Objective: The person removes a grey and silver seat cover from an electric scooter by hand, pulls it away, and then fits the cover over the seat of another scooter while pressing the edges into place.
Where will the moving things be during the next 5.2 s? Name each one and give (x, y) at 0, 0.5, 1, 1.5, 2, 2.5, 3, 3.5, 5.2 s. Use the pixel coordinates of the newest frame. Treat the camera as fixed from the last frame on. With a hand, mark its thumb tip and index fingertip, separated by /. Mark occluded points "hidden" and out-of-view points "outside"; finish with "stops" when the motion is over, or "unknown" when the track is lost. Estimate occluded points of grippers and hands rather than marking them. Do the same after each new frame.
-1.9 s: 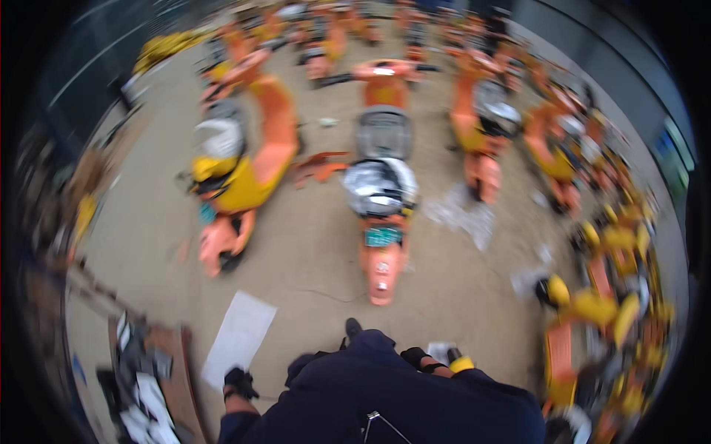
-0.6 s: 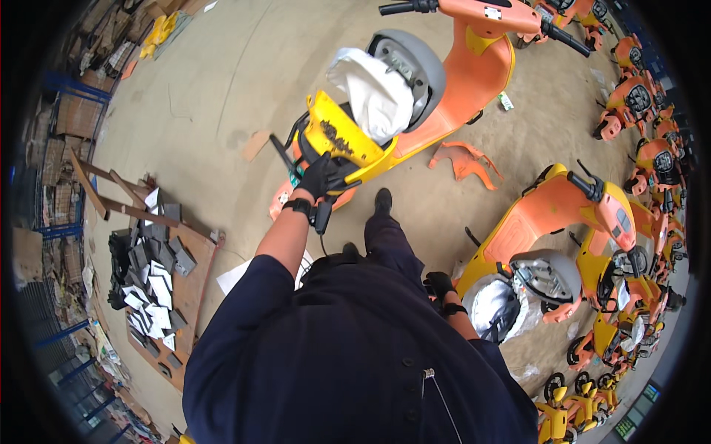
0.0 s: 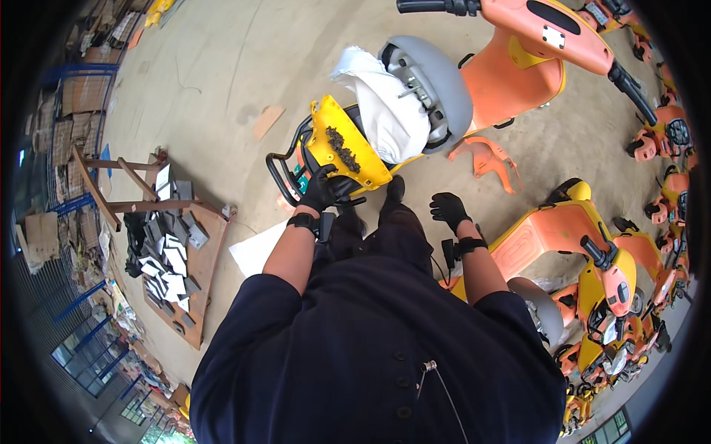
yellow plastic panel holding screws: (344, 147) (345, 147) (342, 157) (350, 182) (444, 222) (458, 128) (455, 104) (451, 103) hidden
left hand: (332, 166)/(344, 167) (332, 158)/(350, 164) (341, 183)/(352, 177) (315, 208)/(325, 199) (412, 224)/(418, 228) (447, 139)/(452, 139) (444, 111)/(448, 114) (436, 98)/(440, 104) (256, 253)/(257, 243)
right hand: (435, 197)/(432, 198) (436, 241)/(434, 242) (428, 236)/(425, 236) (428, 235)/(426, 237) (413, 301)/(410, 301) (401, 326)/(396, 323) (404, 306)/(399, 305) (397, 314)/(392, 314) (388, 223)/(400, 212)

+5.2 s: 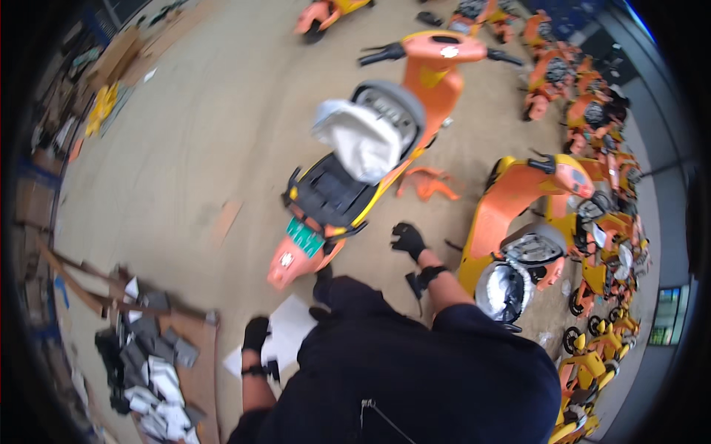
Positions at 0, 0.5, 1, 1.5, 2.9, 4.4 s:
grey and silver seat cover with white lining: (359, 139) (359, 139) (359, 139) (359, 139) (356, 203) (356, 174)
left hand: (270, 330)/(266, 320) (254, 212)/(254, 210) (301, 174)/(300, 174) (243, 183)/(242, 186) (349, 105)/(353, 91) (401, 131)/(424, 125)
right hand: (391, 236)/(394, 227) (344, 233)/(342, 230) (344, 217)/(349, 224) (337, 214)/(346, 223) (357, 253)/(367, 243) (361, 220)/(375, 215)

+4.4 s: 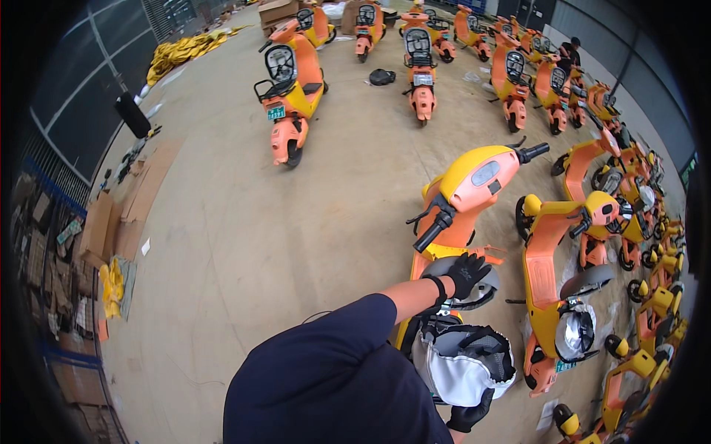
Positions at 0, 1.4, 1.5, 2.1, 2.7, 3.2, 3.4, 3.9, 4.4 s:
grey and silver seat cover with white lining: (463, 363) (432, 367) (429, 365) (378, 321) (356, 283) (363, 290) (375, 289) (406, 327) (401, 334)
left hand: (471, 286)/(487, 268) (379, 310)/(377, 301) (369, 315)/(365, 310) (344, 306)/(351, 303) (315, 269)/(329, 257) (329, 274)/(340, 268) (330, 262)/(342, 256) (375, 310)/(401, 291) (394, 308)/(418, 302)
right hand: (482, 394)/(487, 380) (460, 388)/(452, 376) (456, 386)/(448, 374) (396, 339)/(392, 331) (375, 308)/(374, 302) (375, 305)/(376, 299) (386, 319)/(388, 313) (410, 352)/(456, 337) (423, 359)/(436, 341)

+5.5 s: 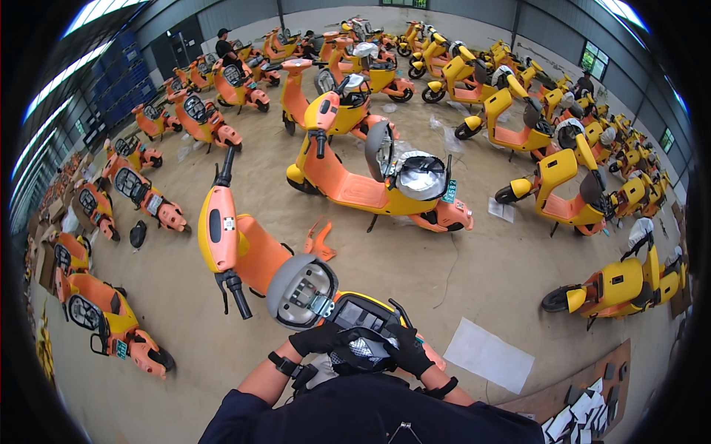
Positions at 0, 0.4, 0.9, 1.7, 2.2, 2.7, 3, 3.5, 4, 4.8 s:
grey and silver seat cover with white lining: (362, 350) (381, 308) (375, 325) (367, 319) (366, 312) (350, 314) (373, 326) (384, 301) (364, 311) (374, 337)
left hand: (357, 334)/(356, 340) (358, 253)/(359, 237) (389, 289)/(393, 270) (363, 275)/(353, 275) (337, 255)/(335, 260) (300, 244)/(301, 249) (338, 278)/(339, 257) (366, 284)/(365, 286) (334, 283)/(339, 282) (386, 315)/(398, 304)
right hand: (387, 345)/(390, 326) (438, 297)/(437, 291) (435, 309)/(428, 306) (421, 304)/(417, 289) (422, 310)/(425, 297) (409, 333)/(401, 326) (430, 315)/(420, 322) (409, 325)/(441, 297) (407, 307)/(418, 297) (405, 326)/(398, 317)

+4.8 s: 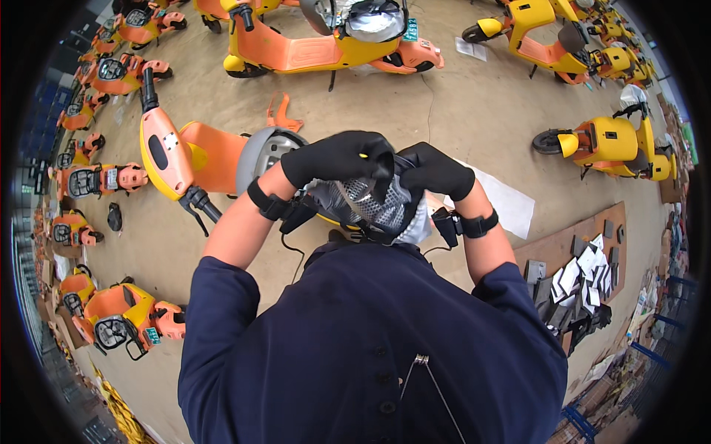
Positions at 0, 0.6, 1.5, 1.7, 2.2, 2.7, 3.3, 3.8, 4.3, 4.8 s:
grey and silver seat cover with white lining: (369, 200) (357, 183) (391, 197) (373, 178) (359, 192) (366, 196) (363, 180) (366, 179) (390, 184) (364, 142)
left hand: (376, 168)/(387, 151) (355, 151)/(356, 158) (369, 171)/(366, 160) (350, 138)/(345, 144) (309, 138)/(307, 144) (356, 178)/(361, 146) (328, 149)/(320, 141) (308, 127)/(311, 125) (359, 157)/(357, 123) (296, 107)/(304, 107)
right hand: (402, 177)/(391, 167) (397, 168)/(404, 137) (407, 161)/(399, 142) (411, 187)/(434, 140) (416, 177)/(407, 177) (387, 160)/(389, 142) (421, 152)/(408, 155) (427, 141)/(408, 134) (444, 129)/(423, 116) (435, 149)/(433, 143)

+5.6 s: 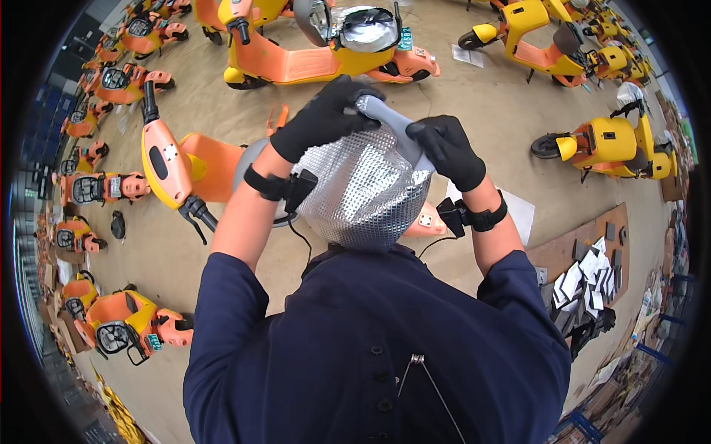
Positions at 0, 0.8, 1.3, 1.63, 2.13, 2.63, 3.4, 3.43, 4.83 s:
grey and silver seat cover with white lining: (364, 178) (335, 169) (339, 168) (376, 153) (478, 128) (506, 228) (345, 238) (342, 238) (358, 214)
grey hinged scooter seat: (251, 162) (251, 162) (251, 162) (251, 162) (275, 182) (345, 194) (324, 189) stops
left hand: (372, 127)/(372, 99) (270, 129)/(272, 137) (295, 135)/(287, 143) (303, 182)/(302, 169) (273, 189)/(244, 172) (414, 206)/(425, 206) (313, 239)/(321, 239) (304, 235)/(312, 236) (315, 228)/(326, 224)
right hand: (414, 127)/(410, 135) (441, 130)/(432, 124) (403, 122)/(402, 122) (442, 133)/(437, 119) (553, 140)/(549, 135) (578, 259)/(568, 264) (415, 229)/(400, 198) (410, 227)/(394, 195) (357, 153)/(362, 160)

